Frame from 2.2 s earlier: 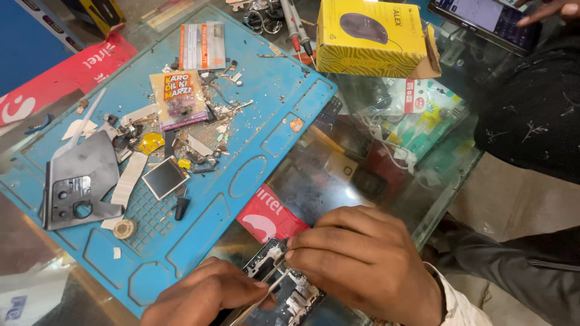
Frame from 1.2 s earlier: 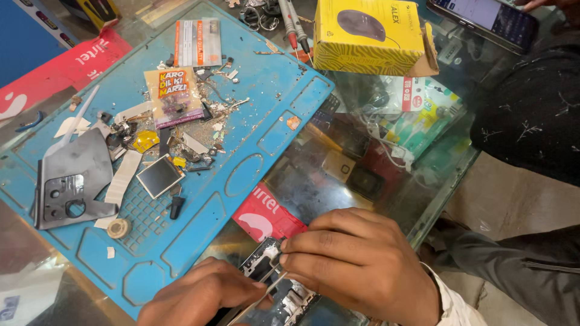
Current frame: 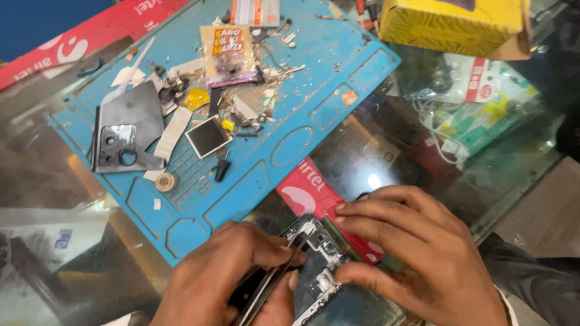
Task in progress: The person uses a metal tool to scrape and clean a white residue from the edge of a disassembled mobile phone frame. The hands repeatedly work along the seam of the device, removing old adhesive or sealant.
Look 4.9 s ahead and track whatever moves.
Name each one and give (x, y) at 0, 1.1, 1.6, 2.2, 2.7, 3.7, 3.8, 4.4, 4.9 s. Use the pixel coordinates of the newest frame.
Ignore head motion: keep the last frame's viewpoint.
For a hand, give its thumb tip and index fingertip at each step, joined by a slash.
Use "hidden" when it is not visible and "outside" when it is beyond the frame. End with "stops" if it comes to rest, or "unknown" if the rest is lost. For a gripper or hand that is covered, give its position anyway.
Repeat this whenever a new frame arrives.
metal tweezers: (268, 285) (311, 242) (306, 237) (272, 296) (273, 298) (276, 294) (275, 293) (262, 295) (280, 309)
disassembled mobile phone frame: (306, 276) (321, 268) (318, 271) (315, 274) (314, 276) (316, 275) (315, 276) (315, 275) (323, 274)
left hand: (286, 278)/(281, 262) (306, 281)/(295, 262) (300, 280)/(287, 266) (295, 285)/(283, 264) (302, 287)/(290, 266) (300, 283)/(292, 264) (302, 279)/(293, 262) (299, 273)/(289, 262) (300, 297)/(286, 284)
right hand: (341, 275)/(346, 222) (337, 286)/(340, 246) (338, 283)/(341, 244) (338, 286)/(339, 244) (338, 286)/(339, 246) (338, 286)/(340, 248) (339, 286)/(340, 247) (335, 273)/(333, 239) (335, 253)/(322, 227)

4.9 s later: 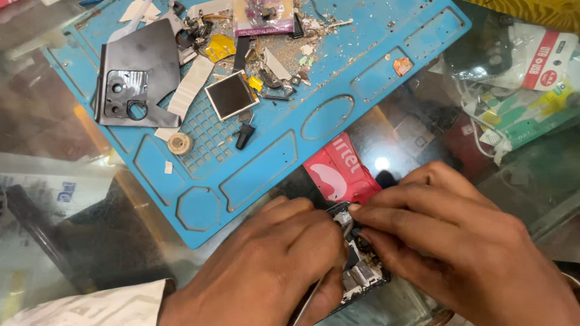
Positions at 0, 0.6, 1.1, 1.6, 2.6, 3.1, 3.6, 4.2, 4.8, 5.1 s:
metal tweezers: (308, 299) (343, 236) (342, 242) (341, 244) (307, 304) (331, 239) (330, 240) (324, 256) (331, 253) (319, 322)
disassembled mobile phone frame: (355, 264) (355, 257) (347, 250) (334, 240) (347, 260) (346, 253) (347, 254) (349, 267) (344, 264) (347, 272)
left hand: (329, 287)/(318, 274) (334, 297)/(325, 270) (323, 284)/(313, 284) (320, 295)/(313, 293) (316, 291)/(299, 280) (322, 294)/(299, 279) (316, 286)/(300, 270) (310, 295)/(300, 291) (324, 290)/(311, 288) (337, 271)/(322, 280)
right hand: (370, 242)/(361, 213) (368, 238)/(370, 211) (364, 231)/(372, 212) (363, 232)/(383, 229) (387, 270)/(366, 215) (363, 241)/(364, 221) (362, 236)/(367, 229) (369, 234)/(371, 227) (363, 249)/(358, 231) (369, 251)/(360, 225)

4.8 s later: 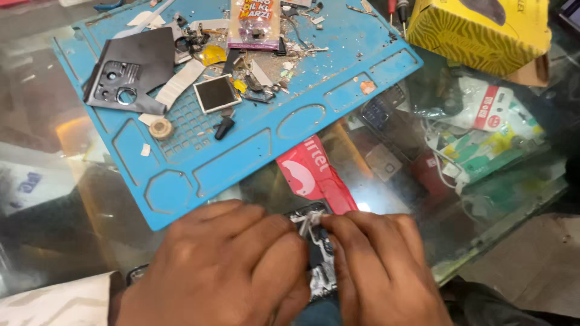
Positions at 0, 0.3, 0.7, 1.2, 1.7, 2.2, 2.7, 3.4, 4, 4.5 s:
metal tweezers: (304, 231) (286, 304) (293, 284) (285, 262) (240, 239) (258, 239) (256, 240) (255, 246) (241, 283) (223, 270)
disassembled mobile phone frame: (315, 255) (318, 261) (324, 262) (312, 252) (306, 254) (314, 252) (315, 252) (308, 258) (307, 275) (300, 274)
left hand: (293, 273)/(280, 261) (307, 254)/(293, 255) (304, 249)/(293, 251) (296, 247)/(282, 242) (280, 235)/(265, 223) (277, 242)/(264, 229) (277, 242)/(263, 228) (285, 247)/(269, 236) (297, 266)/(283, 241) (292, 253)/(284, 242)
right hand: (334, 243)/(330, 219) (340, 244)/(333, 211) (341, 240)/(336, 211) (336, 243)/(330, 207) (336, 239)/(331, 210) (338, 239)/(334, 215) (341, 242)/(333, 211) (335, 238)/(331, 215) (339, 256)/(348, 213) (333, 257)/(362, 194)

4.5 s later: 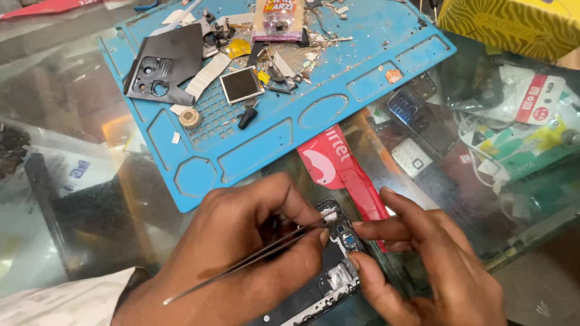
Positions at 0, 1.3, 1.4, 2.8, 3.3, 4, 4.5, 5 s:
metal tweezers: (246, 263) (292, 284) (290, 284) (299, 273) (286, 274) (297, 275) (305, 276) (307, 278)
disassembled mobile phone frame: (324, 273) (332, 272) (333, 272) (339, 271) (337, 273) (349, 270) (345, 265) (350, 270)
left hand: (315, 250)/(307, 239) (322, 278)/(306, 254) (324, 277)/(307, 255) (324, 266)/(314, 242) (328, 261)/(315, 239) (335, 281)/(325, 252) (336, 269)/(316, 248) (334, 272)/(331, 242)
right hand: (360, 258)/(391, 193) (359, 260)/(390, 197) (359, 260)/(390, 197) (357, 259)/(386, 203) stops

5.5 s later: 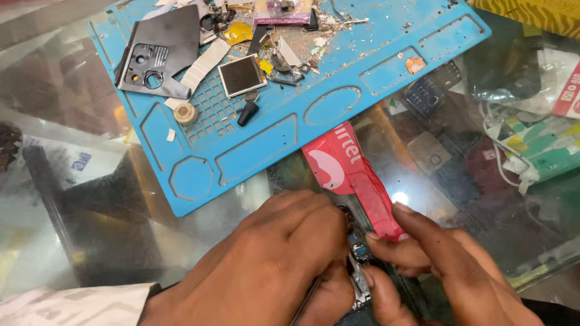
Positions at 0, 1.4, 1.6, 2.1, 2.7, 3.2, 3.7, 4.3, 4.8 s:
metal tweezers: (310, 293) hidden hidden (306, 288) (305, 278) (302, 281) (300, 281) (303, 291) (305, 299)
disassembled mobile phone frame: (357, 270) (360, 280) (356, 277) (353, 278) (348, 280) (348, 281) (346, 281) (354, 279) (354, 280)
left hand: (335, 284)/(324, 256) (347, 283)/(344, 256) (347, 281)/(351, 237) (340, 270)/(327, 246) (345, 268)/(320, 249) (347, 268)/(335, 247) (340, 264)/(326, 245) (346, 269)/(350, 233) (340, 270)/(334, 242)
right hand: (373, 269)/(403, 203) (374, 268)/(404, 207) (373, 273)/(407, 208) (373, 272)/(410, 210) (377, 268)/(409, 212) (375, 270)/(408, 212) (374, 269)/(413, 209) (376, 271)/(411, 214) (378, 267)/(402, 214)

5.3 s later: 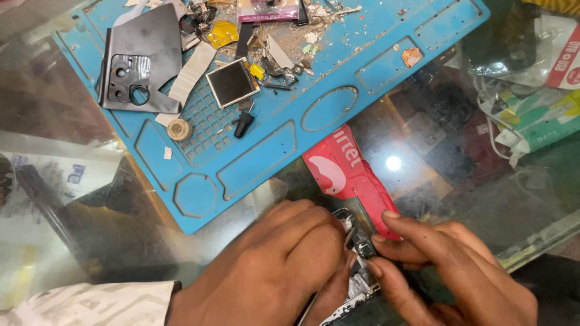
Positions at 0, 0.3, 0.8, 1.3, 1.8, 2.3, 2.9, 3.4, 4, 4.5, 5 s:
metal tweezers: (313, 301) (311, 300) (307, 299) (305, 295) (304, 292) (301, 303) (297, 317) hidden hidden hidden hidden
disassembled mobile phone frame: (355, 273) (357, 272) (354, 274) (357, 271) (353, 272) (356, 272) (349, 282) (337, 269) (343, 279) (346, 283) (326, 278)
left hand: (343, 278)/(336, 247) (348, 280)/(348, 243) (341, 286)/(328, 260) (340, 283)/(341, 248) (339, 282)/(326, 254) (338, 277)/(333, 250) (332, 283)/(320, 260) outside outside outside outside/(363, 318)
right hand: (375, 256)/(395, 211) (374, 257)/(391, 210) (376, 256)/(396, 214) (377, 258)/(392, 213) (375, 255)/(395, 215) (376, 258)/(391, 215) (364, 249)/(349, 208) (362, 238)/(367, 226) (385, 259)/(397, 245) (386, 242)/(363, 210) outside/(403, 321)

